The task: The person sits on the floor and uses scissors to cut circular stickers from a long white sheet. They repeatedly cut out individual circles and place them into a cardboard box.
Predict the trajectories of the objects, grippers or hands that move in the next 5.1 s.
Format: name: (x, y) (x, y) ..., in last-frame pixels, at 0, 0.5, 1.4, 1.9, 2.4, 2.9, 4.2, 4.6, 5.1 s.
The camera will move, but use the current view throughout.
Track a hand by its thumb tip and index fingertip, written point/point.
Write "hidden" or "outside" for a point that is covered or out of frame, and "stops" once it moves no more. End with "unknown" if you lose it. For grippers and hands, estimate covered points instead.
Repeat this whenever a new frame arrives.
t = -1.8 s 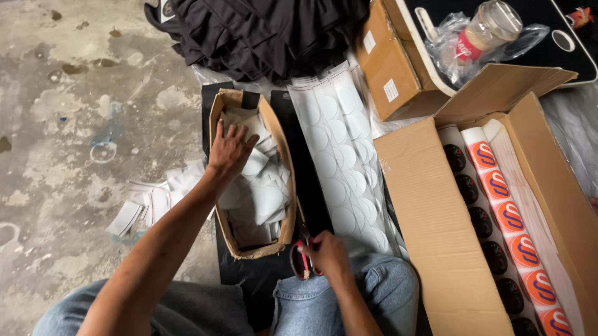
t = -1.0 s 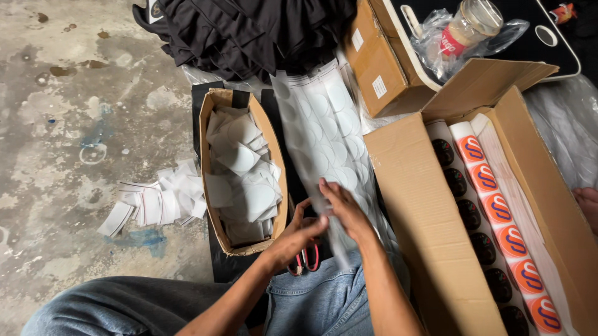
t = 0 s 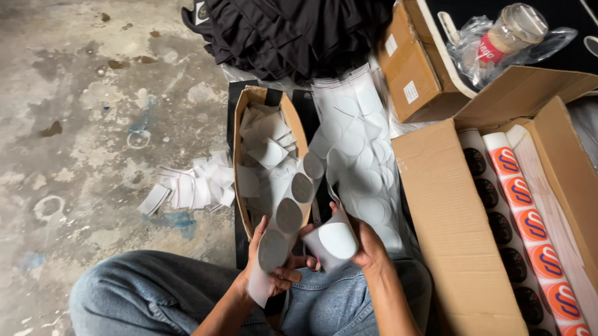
long strip of round white stickers: (297, 198) (315, 220) (289, 186) (267, 148) (213, 193) (220, 197) (229, 204) (236, 201) (229, 201)
long strip of round white stickers: (338, 201) (319, 211) hidden hidden hidden hidden hidden hidden hidden
left hand: (265, 217)/(313, 228) (258, 242)/(315, 289) (196, 248)/(191, 122) (142, 180)/(151, 180) (112, 227)/(93, 240) (131, 231)/(107, 243) (106, 245)/(100, 249) (90, 243)/(79, 257) (92, 236)/(87, 232)
right hand: (342, 209)/(332, 204) (314, 227)/(308, 224) (277, 209)/(289, 197) (398, 103)/(405, 100) (344, 152)/(349, 147) (348, 152)/(345, 152) (395, 135)/(400, 132) (401, 135)/(407, 134) (374, 144)/(378, 139)

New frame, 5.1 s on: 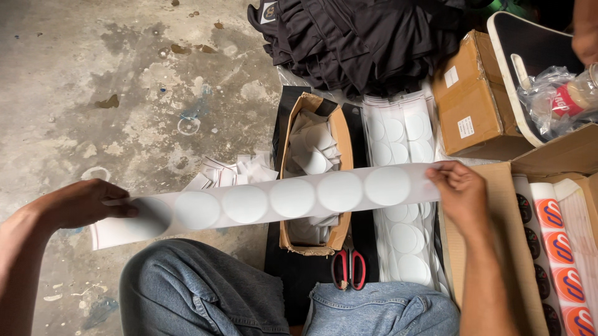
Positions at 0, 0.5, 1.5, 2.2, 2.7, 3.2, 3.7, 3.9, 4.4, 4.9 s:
red and black scissors: (349, 260) (349, 260) (378, 246) (317, 231) (307, 226) (288, 209) (333, 173) (366, 172) (390, 206) (329, 250)
long strip of round white stickers: (269, 202) (238, 217) (262, 198) (240, 198) (229, 199) (215, 198) (242, 212) (254, 218) (259, 206) (263, 209)
left hand: (137, 212)/(131, 208) (271, 192)/(258, 160) (273, 181)/(258, 188) (257, 175)/(237, 181) (246, 179)/(232, 189) (230, 176)/(220, 187) (269, 190)/(265, 191) (286, 197)/(274, 203) (294, 183)/(272, 188) (298, 184)/(279, 189)
right hand: (429, 173)/(433, 169) (352, 182)/(353, 182) (375, 265)/(379, 255) (321, 262)/(309, 247) (308, 259)/(306, 250) (280, 227)/(289, 232) (298, 191)/(314, 185) (326, 189)/(343, 182) (376, 228)/(372, 212) (336, 284)/(323, 269)

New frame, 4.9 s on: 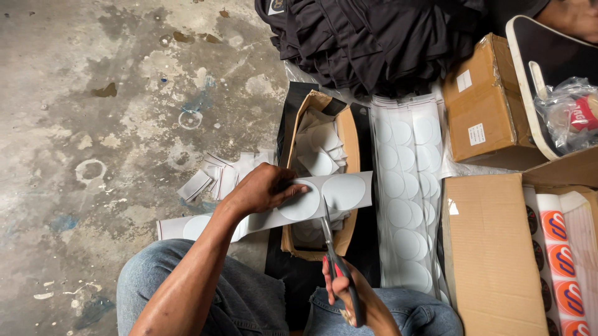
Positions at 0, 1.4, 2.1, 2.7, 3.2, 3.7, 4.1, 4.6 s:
red and black scissors: (333, 257) (325, 257) (324, 248) (375, 199) (399, 220) (345, 292) (335, 263) (332, 260)
long strip of round white stickers: (267, 214) (264, 216) (249, 224) (260, 225) (274, 214) stops
left hand: (306, 189)/(285, 193) (299, 189)/(292, 191) (306, 202)/(283, 203) (308, 214)/(295, 213) (302, 200)/(281, 202) stops
right hand: (340, 293)/(326, 275) (326, 283)/(318, 277) (319, 279)/(322, 287) (334, 210)/(355, 210) (381, 243)/(380, 229) (352, 332)/(334, 312) (339, 302)/(326, 283) (331, 292)/(324, 285)

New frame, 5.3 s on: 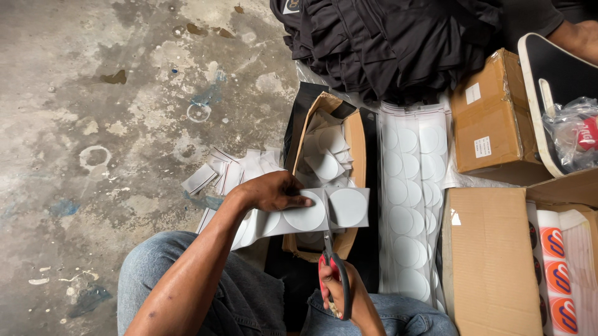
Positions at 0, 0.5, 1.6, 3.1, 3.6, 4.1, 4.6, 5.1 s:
red and black scissors: (331, 256) (340, 240) (398, 197) (333, 251) (333, 253) (332, 246) (332, 246) (340, 242)
long strip of round white stickers: (278, 219) (265, 222) (297, 215) (298, 198) (294, 197) (283, 209) stops
left hand: (312, 204)/(289, 206) (308, 207)/(296, 212) (309, 212)/(304, 209) (307, 194)/(278, 191) (306, 192)/(281, 192) (306, 201)/(298, 203) stops
right hand: (316, 260)/(325, 288) (321, 260)/(325, 255) (359, 206)/(380, 208) (329, 275)/(321, 268) (320, 261)/(329, 282) (317, 253)/(324, 275) (314, 258)/(322, 273) (321, 264)/(328, 261)

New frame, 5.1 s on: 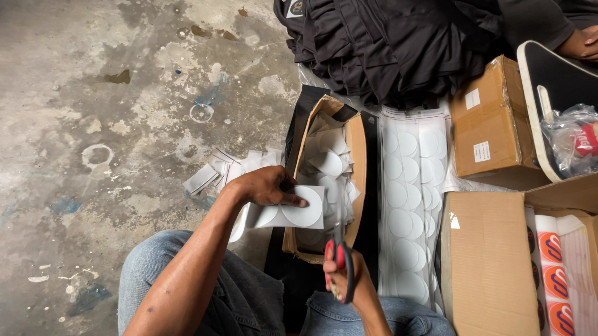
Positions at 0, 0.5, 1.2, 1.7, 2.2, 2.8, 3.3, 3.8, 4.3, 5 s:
red and black scissors: (339, 243) (407, 203) (404, 205) (414, 204) (403, 227) (332, 253) (333, 253) (333, 258) (329, 246) (370, 212)
long strip of round white stickers: (282, 213) (302, 211) (303, 214) (309, 211) (307, 198) (304, 196) (305, 197) (305, 195) (287, 204) (299, 225)
left hand: (306, 206)/(295, 205) (309, 207)/(299, 206) (301, 214)/(295, 210) (299, 218)/(295, 209) (310, 195)/(297, 192) (309, 192)/(278, 188) (310, 193)/(281, 190) (308, 192)/(280, 189) (309, 198)/(294, 199) (320, 217)/(310, 216)
right hand: (321, 265)/(328, 262) (363, 210)/(385, 214) (365, 210)/(386, 215) (372, 210)/(394, 216) (391, 247)/(381, 230) (332, 281)/(318, 268) (333, 285)/(318, 270) (327, 282)/(331, 289) (322, 275)/(327, 285) (331, 220)/(352, 223)

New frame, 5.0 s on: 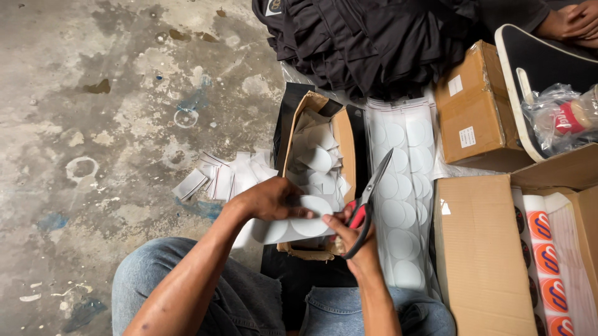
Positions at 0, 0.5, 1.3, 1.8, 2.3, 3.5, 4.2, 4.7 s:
red and black scissors: (362, 205) (397, 203) (394, 202) (328, 264) (328, 251) (326, 245) (323, 241) (369, 207)
long strip of round white stickers: (292, 222) (310, 211) (309, 211) (305, 194) (303, 194) (285, 200) (284, 205) (308, 218)
left hand: (312, 214)/(302, 213) (302, 208)/(295, 207) (299, 209)/(293, 205) (297, 192)/(284, 192) (297, 193)/(283, 193) (297, 196)/(284, 197) (296, 203)/(279, 203) (314, 217)/(306, 207)
right hand: (323, 216)/(344, 217) (359, 209)/(381, 213) (362, 208)/(378, 212) (325, 302)/(314, 284) (327, 282)/(314, 269) (322, 276)/(321, 273) (313, 266)/(322, 271) (333, 216)/(349, 219)

